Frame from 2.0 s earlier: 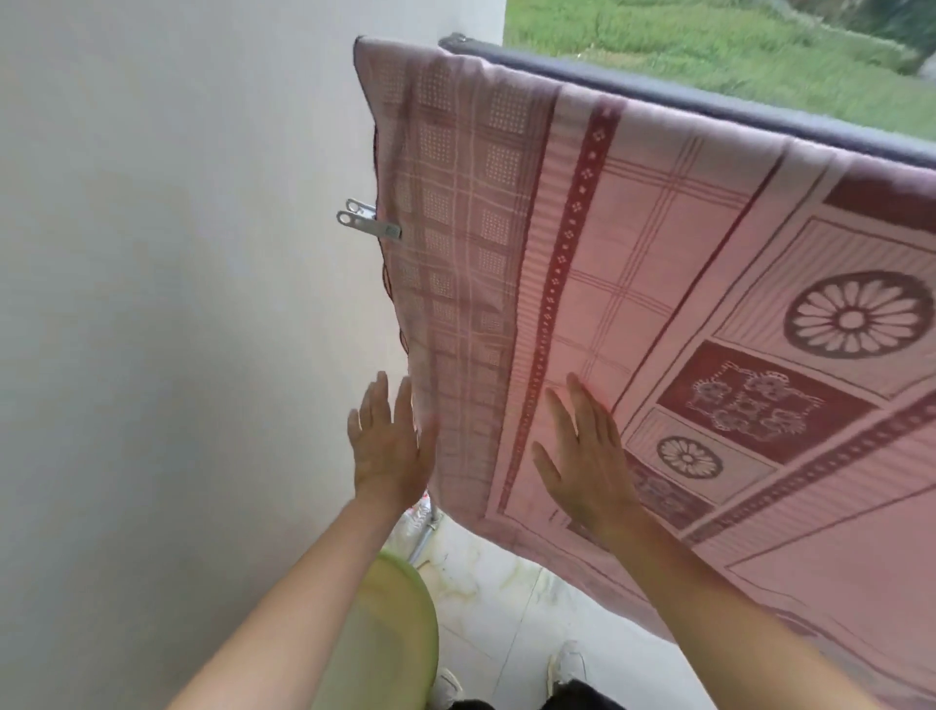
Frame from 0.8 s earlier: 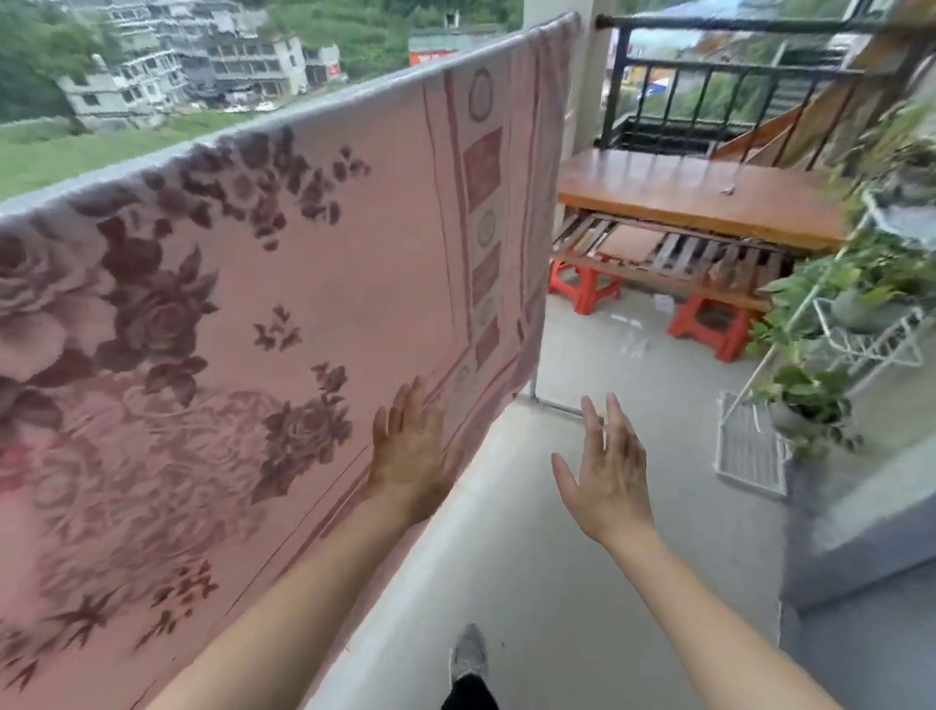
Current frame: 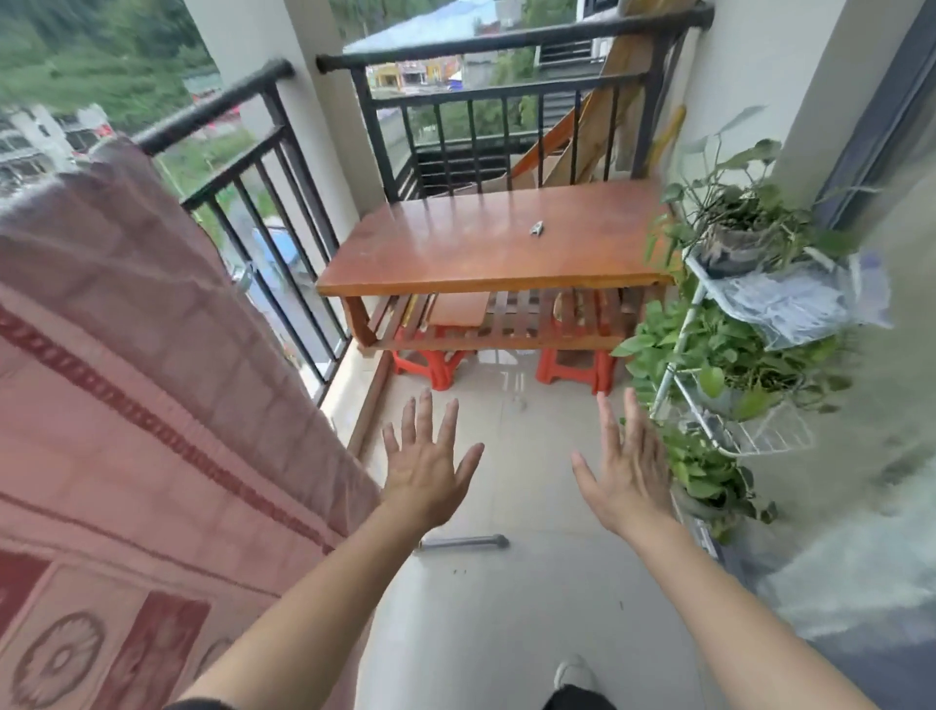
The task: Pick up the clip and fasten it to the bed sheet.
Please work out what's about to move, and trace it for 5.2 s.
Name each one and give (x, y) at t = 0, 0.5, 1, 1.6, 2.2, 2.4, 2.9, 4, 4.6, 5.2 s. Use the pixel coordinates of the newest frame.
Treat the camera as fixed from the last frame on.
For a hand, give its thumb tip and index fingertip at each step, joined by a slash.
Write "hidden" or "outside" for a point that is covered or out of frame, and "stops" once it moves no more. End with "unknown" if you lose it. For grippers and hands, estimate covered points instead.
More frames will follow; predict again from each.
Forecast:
silver metal clip: (537, 228) (537, 228) (537, 228) (535, 227) (483, 233) (435, 243) (338, 429) hidden hidden hidden
left hand: (474, 442)/(448, 398) (501, 275)/(478, 250) (492, 194)/(478, 180) (498, 251)/(485, 253) (459, 247)/(444, 256) (416, 258)/(396, 265) (369, 506)/(337, 551) unknown
right hand: (578, 457)/(610, 396) (560, 281)/(578, 242) (541, 197)/(551, 175) (557, 231)/(534, 220) (487, 228)/(479, 226) (437, 240)/(433, 233) (359, 425)/(339, 422) unknown

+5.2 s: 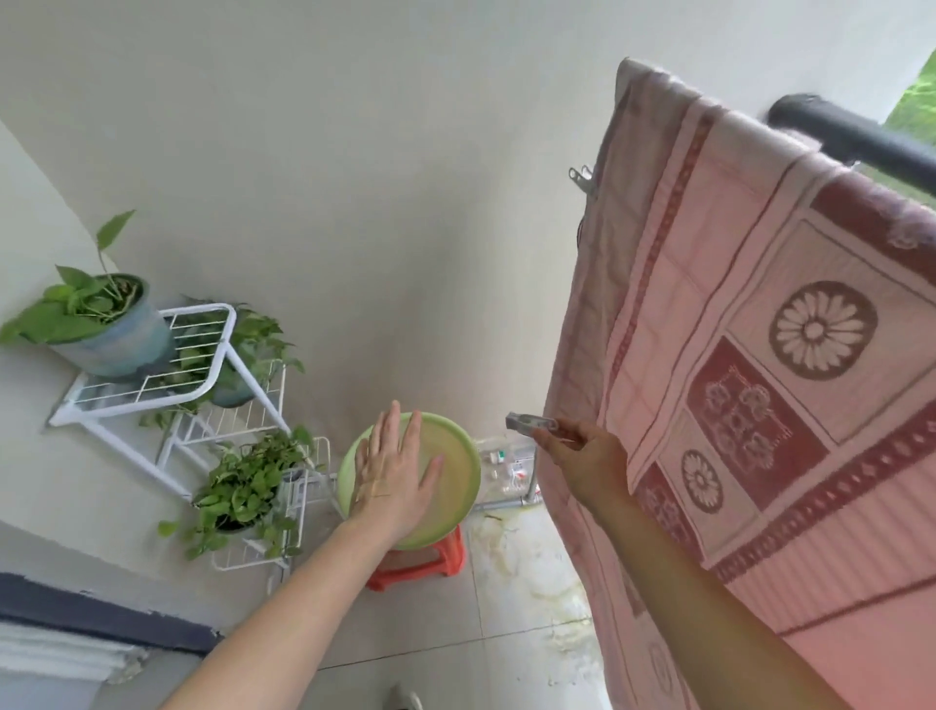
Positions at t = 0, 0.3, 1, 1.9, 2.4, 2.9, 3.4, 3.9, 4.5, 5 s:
silver metal clip: (531, 425) (524, 362) (544, 361) (543, 352) (517, 303) (530, 325) (537, 354) (539, 363) stops
left hand: (437, 449)/(413, 409) (442, 388)/(428, 361) (522, 366)/(523, 370) (554, 364)/(559, 366) (555, 372)/(557, 373) (549, 384)/(553, 383) (549, 382)/(550, 383) (543, 381)/(540, 381) (451, 292)/(446, 281) (487, 208)/(483, 185)
right hand: (534, 430)/(546, 422) (531, 369)/(540, 371) (551, 368)/(559, 367) (550, 354)/(561, 355) (524, 299)/(535, 291) (527, 329)/(533, 320) (533, 351)/(539, 347) (532, 353)/(548, 357) (524, 329)/(539, 315) (571, 246)/(586, 228)

